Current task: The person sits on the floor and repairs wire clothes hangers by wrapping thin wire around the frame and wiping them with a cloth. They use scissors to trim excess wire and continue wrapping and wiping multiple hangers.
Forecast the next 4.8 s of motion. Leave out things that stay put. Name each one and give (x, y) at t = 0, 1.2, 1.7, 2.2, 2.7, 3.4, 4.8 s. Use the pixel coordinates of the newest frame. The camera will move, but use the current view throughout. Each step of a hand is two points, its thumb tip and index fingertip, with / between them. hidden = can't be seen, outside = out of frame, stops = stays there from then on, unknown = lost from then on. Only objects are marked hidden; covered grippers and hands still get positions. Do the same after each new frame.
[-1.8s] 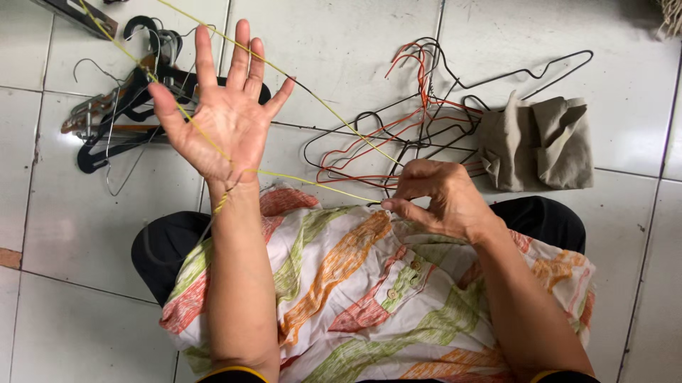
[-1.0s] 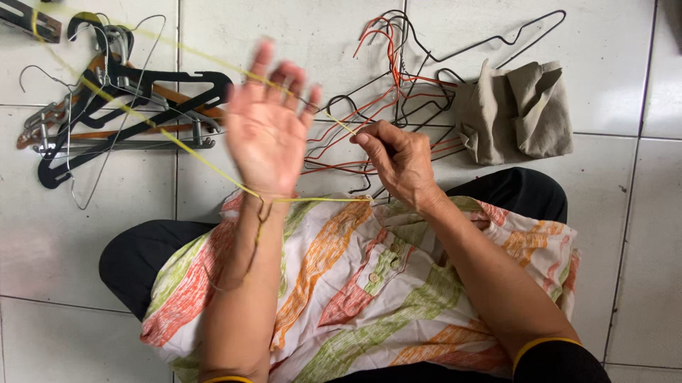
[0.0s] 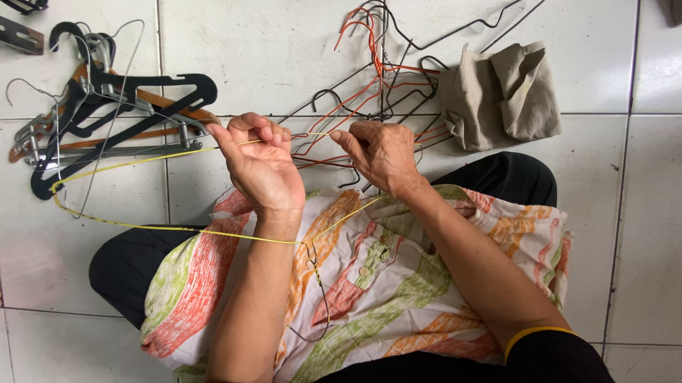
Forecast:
yellow wire hanger: (250, 191) (273, 271) (259, 265) (260, 244) (260, 245) (256, 249) (242, 171)
left hand: (205, 129)/(256, 130) (272, 206)/(306, 200) (259, 210)/(291, 222) (251, 184)/(285, 194) (251, 187)/(286, 189) (267, 192)/(290, 189) (256, 188)/(278, 167)
right hand: (333, 134)/(360, 152) (341, 196)/(356, 201) (329, 215)/(351, 211) (330, 194)/(336, 186) (343, 180)/(345, 173) (338, 182)/(345, 174) (404, 129)/(404, 137)

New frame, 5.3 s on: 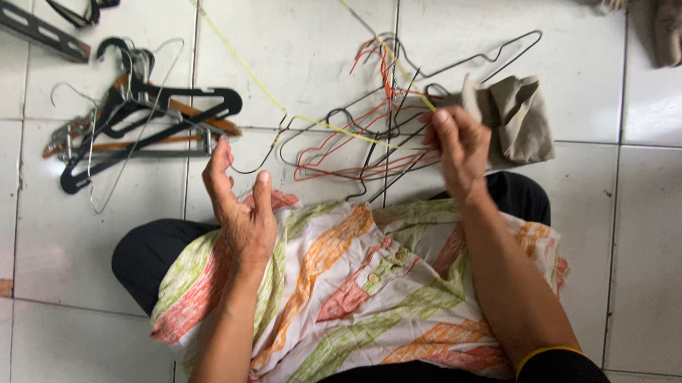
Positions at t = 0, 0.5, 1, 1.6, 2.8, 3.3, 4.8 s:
yellow wire hanger: (314, 64) (205, 153) (237, 156) (275, 114) (298, 128) (292, 117) (279, 109)
left hand: (262, 176)/(219, 143) (121, 115)/(196, 60) (150, 105)/(193, 63) (177, 100)/(223, 66) (112, 147)/(173, 116) (100, 154)/(151, 94) (61, 170)/(93, 83)
right hand: (437, 113)/(423, 123) (368, 182)/(366, 171) (336, 189)/(336, 158) (363, 171)/(372, 105) (369, 168)/(377, 110) (377, 157)/(385, 97) (407, 116)/(395, 111)

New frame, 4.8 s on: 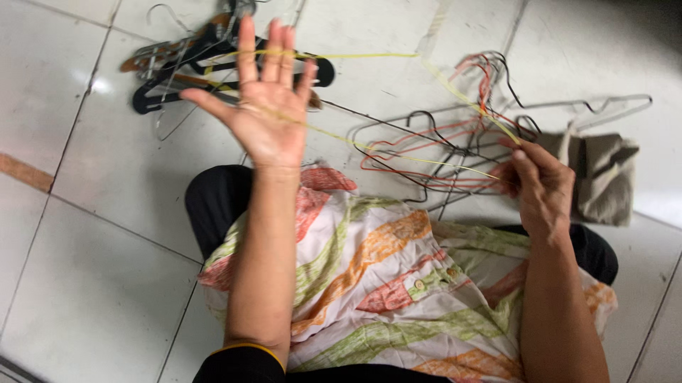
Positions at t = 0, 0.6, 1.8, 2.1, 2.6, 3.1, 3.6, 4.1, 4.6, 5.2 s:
yellow wire hanger: (371, 104) (344, 11) (205, 67) stops
orange wire hanger: (464, 154) (464, 154) (464, 154) (464, 154) (459, 165) (475, 166) (472, 169) (497, 158) (500, 169) (512, 152)
beige cloth: (591, 176) (591, 176) (591, 176) (591, 176) (588, 183) (673, 168) outside outside (601, 136) (661, 141)
left hand: (186, 102)/(246, 29) (367, 150)/(369, 63) (318, 88)/(315, 64) (385, 137)/(380, 120) (386, 167)/(394, 158) (410, 153)/(403, 151) (408, 157)/(404, 154) (422, 156)/(419, 154) (429, 159)/(428, 157) (422, 154)/(420, 153)
right hand: (519, 153)/(506, 144) (409, 54)/(399, 56) (487, 116)/(510, 88) (565, 149)/(612, 123) (576, 186)/(611, 159) (674, 177)/outside outside outside (562, 147)/(585, 121) (637, 151)/(656, 137)

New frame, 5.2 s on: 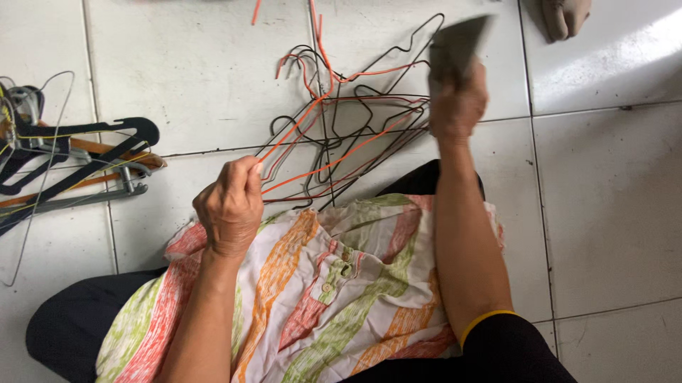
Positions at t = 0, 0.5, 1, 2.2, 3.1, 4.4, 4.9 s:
orange wire hanger: (350, 117) (350, 69) (318, 60) (295, 46) (328, 39) (226, 123) (235, 129)
beige cloth: (458, 51) (324, 122) (312, 118) (308, 149) (324, 164) (245, 265) (261, 269)
left hand: (258, 163)/(254, 162) (271, 159)/(269, 159) (251, 152)/(271, 152) (252, 159)/(247, 134) (272, 156)/(270, 138) (193, 146)/(197, 113) (206, 139)/(209, 112)
right hand: (448, 68)/(454, 50) (323, 161)/(299, 134) (306, 159)/(287, 124) (328, 128)/(319, 120) (314, 154)/(328, 122) (259, 271)/(231, 272) (298, 266)/(247, 265)

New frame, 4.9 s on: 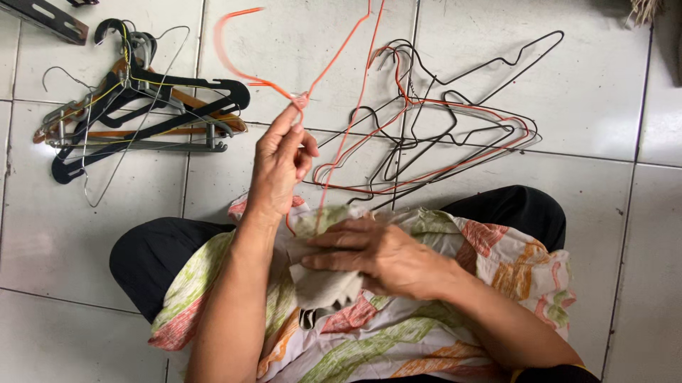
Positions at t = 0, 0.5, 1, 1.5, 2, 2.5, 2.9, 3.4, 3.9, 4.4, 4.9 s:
orange wire hanger: (325, 117) (390, 172) (380, 168) (382, 177) (393, 177) (395, 177) (390, 173) (396, 181) (396, 182) (394, 181) (396, 175)
beige cloth: (328, 266) (420, 120) (482, 120) (507, 140) stops
left hand: (301, 123)/(308, 96) (357, 174)/(369, 155) (350, 171)/(363, 153) (362, 178)/(373, 161) (370, 179)/(380, 159) (373, 179)/(385, 159) (379, 175)/(383, 165) (378, 175)/(383, 167) (377, 175)/(384, 164) (378, 177)/(385, 166) (376, 167)/(386, 146)
right hand: (361, 272)/(315, 258) (430, 138)/(438, 92) (503, 107)/(516, 89) (409, 160)/(403, 139) (383, 160)/(391, 156) (390, 153)/(395, 153) (393, 152)/(394, 152) (390, 158)/(391, 155) (386, 152)/(393, 149) (398, 146)/(391, 131) (390, 147)/(391, 138)

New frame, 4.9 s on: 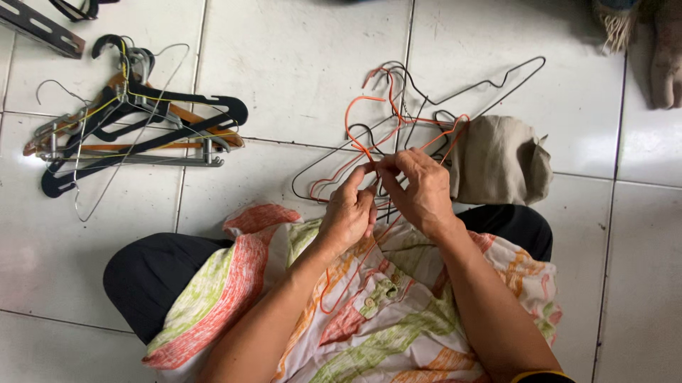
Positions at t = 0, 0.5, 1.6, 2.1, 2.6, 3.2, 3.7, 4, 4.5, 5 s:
orange wire hanger: (389, 197) (355, 171) outside outside outside (322, 90) (290, 139) (228, 150) (291, 132) (278, 138)
black-handled scissors: hidden hidden hidden hidden hidden (268, 102) (268, 102) (268, 102) (290, 92) (350, 82)
left hand: (370, 189)/(380, 169) (335, 161)/(342, 141) (284, 119)/(295, 97) (273, 110)/(287, 95) (283, 113)/(288, 98) (254, 117)/(243, 99) (258, 148)/(245, 112) (201, 130)/(208, 107) (288, 137)/(292, 119) (274, 138)/(278, 120)
right hand: (384, 171)/(385, 163) (419, 153)/(434, 138) outside outside outside (387, 162)/(388, 152) (359, 246)/(369, 202) (333, 154)/(329, 164) (305, 118)/(302, 92) (364, 78)/(354, 86)

